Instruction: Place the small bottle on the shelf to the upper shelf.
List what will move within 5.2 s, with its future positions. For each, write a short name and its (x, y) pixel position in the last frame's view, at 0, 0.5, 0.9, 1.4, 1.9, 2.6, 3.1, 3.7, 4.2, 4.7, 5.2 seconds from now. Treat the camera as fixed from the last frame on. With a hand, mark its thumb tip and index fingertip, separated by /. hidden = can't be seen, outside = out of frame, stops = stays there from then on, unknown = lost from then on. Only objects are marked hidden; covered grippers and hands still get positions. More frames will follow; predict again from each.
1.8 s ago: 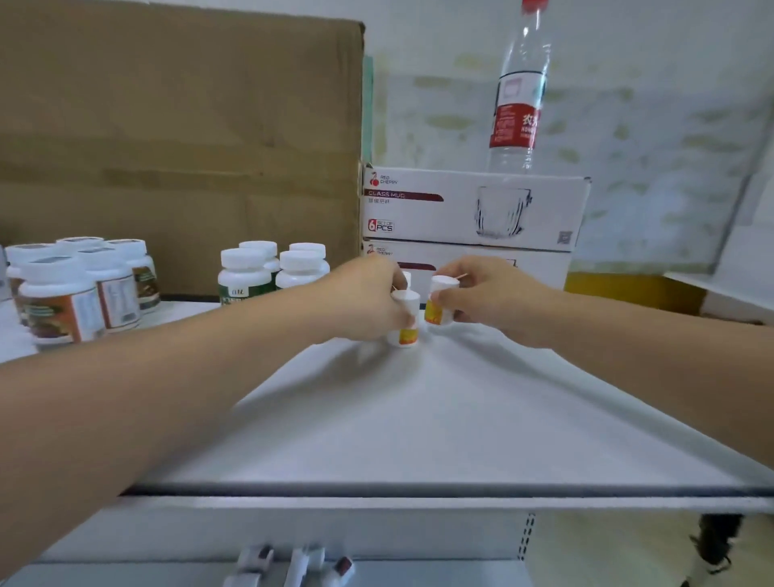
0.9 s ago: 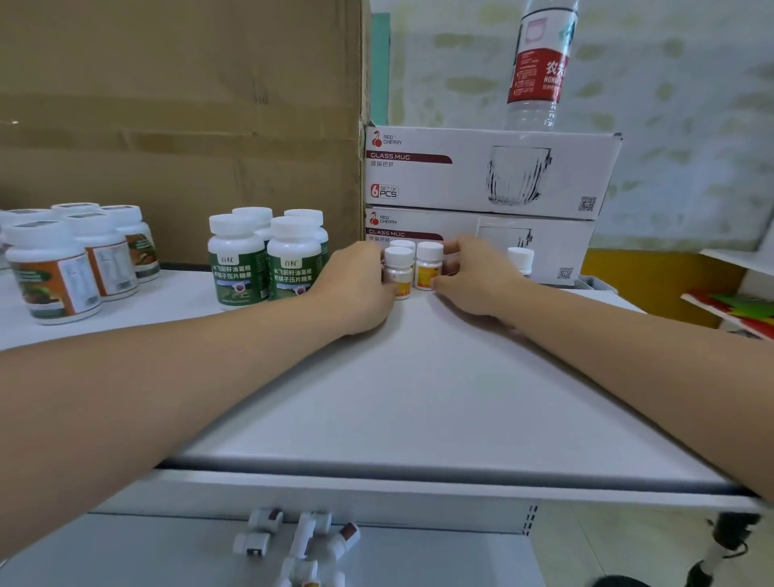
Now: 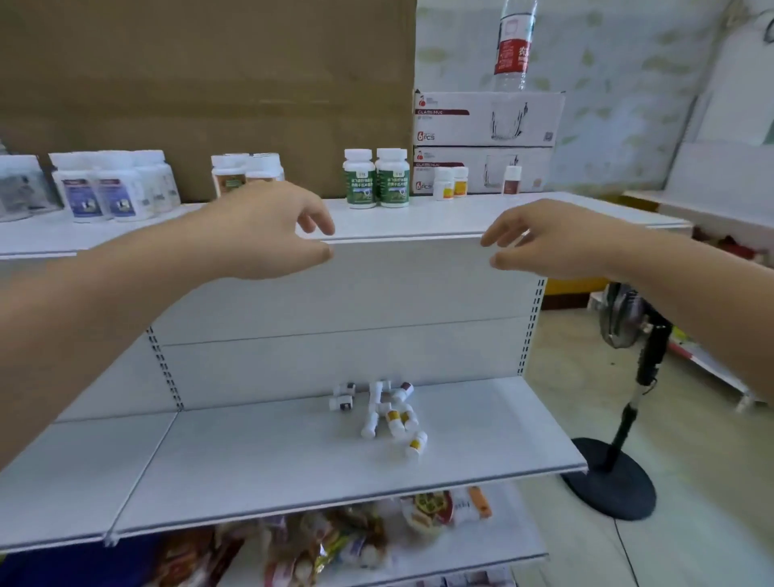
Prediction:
small maroon-label bottle: (341, 403) (341, 403) (341, 403) (340, 406) (321, 369) (473, 172) (521, 181) (515, 185) stops
small maroon-label bottle: (370, 424) (370, 424) (370, 424) (360, 416) (387, 370) (553, 179) (562, 183) (530, 181) stops
left hand: (334, 244)/(337, 233) (296, 395)/(296, 386) (330, 416)/(330, 400) (335, 409)/(334, 414) (324, 353)/(327, 355) (498, 151)/(489, 154) (540, 173)/(530, 170) (518, 195)/(510, 181) (524, 194)/(506, 191) (473, 203)/(462, 207) (362, 339)/(355, 335)
right hand: (483, 258)/(475, 245) (420, 390)/(414, 384) (374, 416)/(379, 406) (355, 424)/(369, 405) (381, 359)/(377, 364) (545, 166)/(536, 171) (558, 182)/(551, 177) (528, 191)/(525, 177) (552, 194)/(545, 183) (565, 210)/(557, 208) (484, 334)/(486, 329)

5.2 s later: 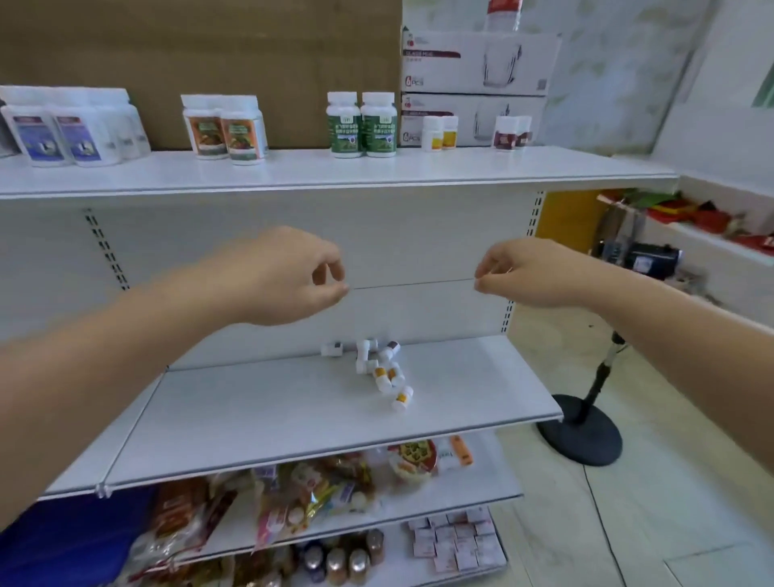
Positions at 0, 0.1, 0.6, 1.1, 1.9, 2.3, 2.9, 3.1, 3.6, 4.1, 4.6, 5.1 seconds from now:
small maroon-label bottle: (333, 350) (333, 350) (333, 350) (336, 353) (283, 262) (341, 133) (459, 120) (455, 137) (449, 138) (449, 136) (528, 123) (533, 130)
small yellow-label bottle: (363, 350) (363, 350) (363, 350) (361, 348) (373, 264) (458, 155) (509, 124) (474, 141) (454, 135) stops
left hand: (350, 284)/(342, 282) (333, 311)/(328, 304) (326, 366)/(324, 356) (336, 354)/(329, 352) (281, 232)/(294, 251) (346, 104)/(345, 144) (475, 113)/(465, 118) (467, 135)/(461, 137) (458, 148)/(454, 129) (460, 138)/(452, 126) (537, 118)/(532, 108) (540, 127)/(534, 112)
right hand: (472, 281)/(474, 277) (453, 307)/(455, 303) (380, 369)/(376, 361) (366, 364)/(365, 357) (359, 252)/(350, 261) (455, 140)/(428, 153) (503, 121)/(500, 114) (468, 139)/(467, 128) (451, 143)/(460, 120) (471, 151)/(471, 135) (553, 154)/(543, 144) (562, 155)/(556, 165)

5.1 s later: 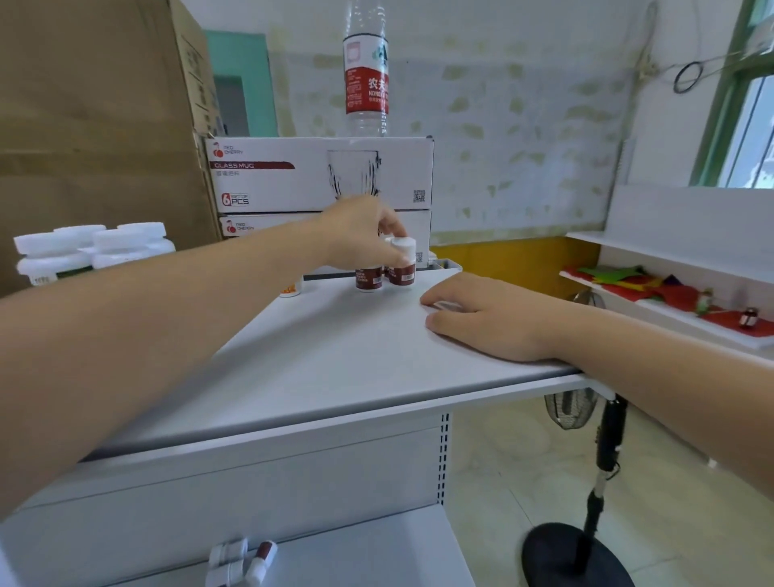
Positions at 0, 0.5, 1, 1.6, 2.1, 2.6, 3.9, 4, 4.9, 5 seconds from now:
small yellow-label bottle: outside outside outside outside outside outside outside outside (247, 289) (249, 289)
small yellow-label bottle: outside outside outside outside outside outside outside (63, 451) (286, 285) (287, 284)
left hand: (408, 258)/(405, 235) (400, 264)/(401, 240) (318, 285)/(331, 282) outside outside outside outside outside (259, 283)/(246, 260) (257, 291)/(247, 261)
right hand: (428, 313)/(434, 318) (420, 312)/(410, 298) (419, 319)/(410, 296) outside/(233, 538) outside outside outside (33, 409)/(5, 430) (288, 296)/(272, 261) (290, 295)/(275, 259)

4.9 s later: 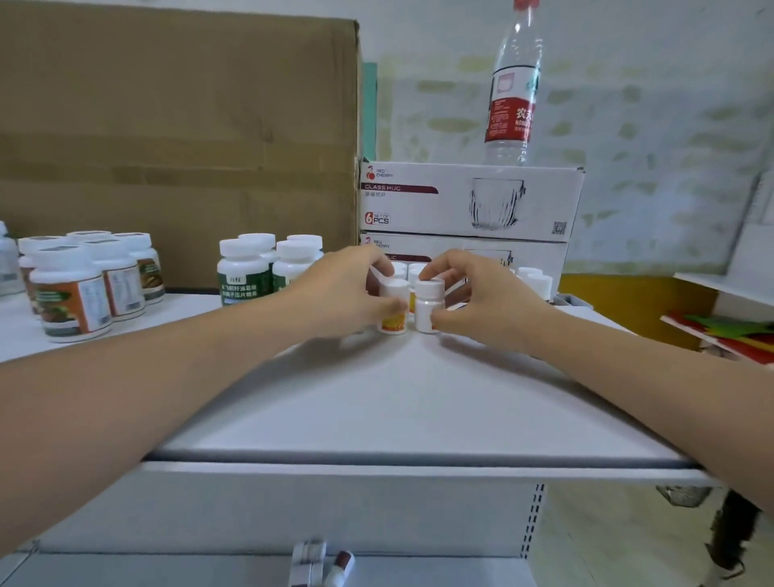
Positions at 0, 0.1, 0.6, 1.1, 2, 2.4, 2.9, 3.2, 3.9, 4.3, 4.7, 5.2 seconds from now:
small maroon-label bottle: (306, 575) (306, 575) (306, 575) (306, 575) (306, 575) (306, 575) (306, 575) (315, 580) outside (125, 572) (368, 312) (386, 324)
small yellow-label bottle: outside outside outside outside outside outside outside outside outside (340, 585) (486, 295) (441, 317)
left hand: (407, 302)/(394, 278) (404, 309)/(394, 279) (390, 308)/(383, 278) (390, 313)/(380, 282) outside outside outside outside/(312, 562) outside outside/(187, 505) (390, 315)/(383, 299) (404, 331)/(403, 303)
right hand: (432, 317)/(421, 282) (432, 317)/(423, 280) (428, 312)/(428, 274) (424, 312)/(430, 267) outside/(325, 571) outside outside outside outside (300, 577)/(309, 478) (473, 283)/(474, 280) (432, 334)/(433, 288)

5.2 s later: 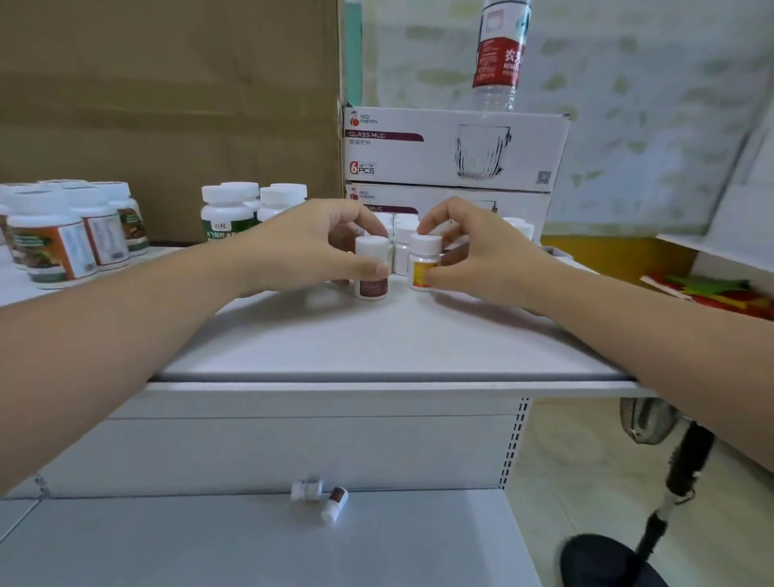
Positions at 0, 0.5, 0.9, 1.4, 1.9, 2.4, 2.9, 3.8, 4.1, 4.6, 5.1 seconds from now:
small maroon-label bottle: (371, 267) (374, 270) (479, 258) (503, 255) (501, 254) (495, 252) stops
small yellow-label bottle: (307, 490) (307, 490) (307, 490) (307, 490) (307, 490) (307, 490) (307, 490) (314, 487) (305, 506) (176, 566) (199, 384)
small maroon-label bottle: (334, 505) (334, 505) (334, 505) (334, 505) (334, 505) (334, 505) (334, 505) (334, 513) (337, 519) (291, 581) (495, 502)
left hand: (388, 274)/(388, 248) (388, 265)/(389, 239) (497, 244)/(500, 232) (509, 243)/(513, 230) (503, 236)/(501, 215) (377, 331)/(375, 316) outside (308, 501)/(309, 476) (307, 520)/(303, 507) (183, 570)/(199, 567) (164, 276)/(199, 423)
right hand: (416, 278)/(417, 234) (425, 276)/(439, 247) (535, 298)/(512, 284) (553, 293)/(524, 287) (545, 293)/(521, 285) (534, 317)/(520, 285) outside (345, 516)/(324, 492) (330, 527)/(344, 511) (293, 538)/(251, 560) (463, 420)/(405, 437)

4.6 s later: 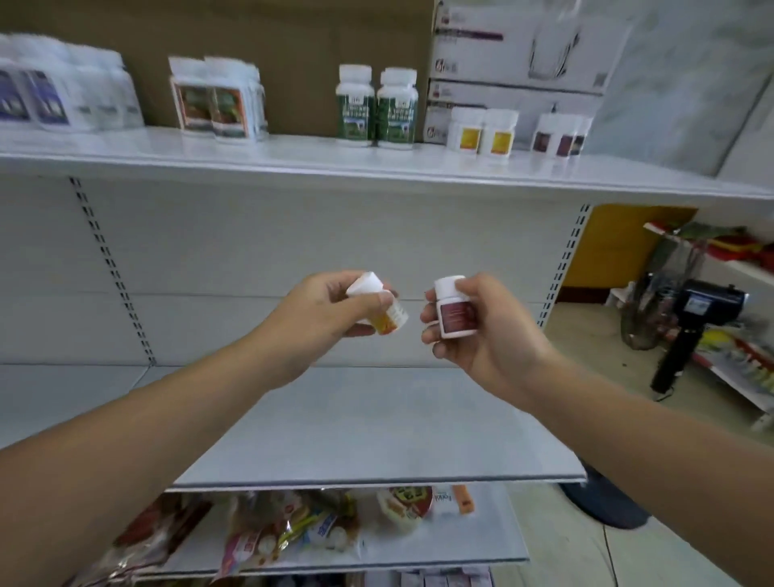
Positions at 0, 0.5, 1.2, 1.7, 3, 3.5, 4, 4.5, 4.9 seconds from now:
small maroon-label bottle: (544, 133) (544, 133) (544, 133) (544, 133) (549, 124) stops
small maroon-label bottle: (579, 136) (579, 136) (579, 136) (579, 136) (584, 118) (589, 116) (588, 113) (581, 118) (582, 117)
small maroon-label bottle: (561, 137) (561, 137) (561, 137) (561, 137) (568, 133) (571, 133) (572, 133) (577, 128) (570, 132)
small yellow-label bottle: (379, 304) (496, 109) (475, 138) (475, 135) (483, 115) stops
small maroon-label bottle: (456, 306) (650, 141) (620, 142) (595, 141) (586, 140) (591, 138) (591, 137) (587, 140) (585, 141)
left hand: (389, 300)/(395, 302) (511, 34)/(513, 114) (489, 140)/(480, 133) (485, 146)/(472, 146) (581, 151)/(580, 148) (589, 155)/(583, 149) (575, 158)/(588, 150) (578, 149)/(598, 134) (572, 148)/(584, 144)
right hand: (451, 288)/(426, 300) (638, 110)/(603, 127) (613, 136)/(613, 121) (586, 154)/(601, 120) (586, 132)/(572, 137) (588, 119)/(562, 133) (588, 112)/(568, 137) (589, 107)/(560, 135) (588, 110)/(557, 132)

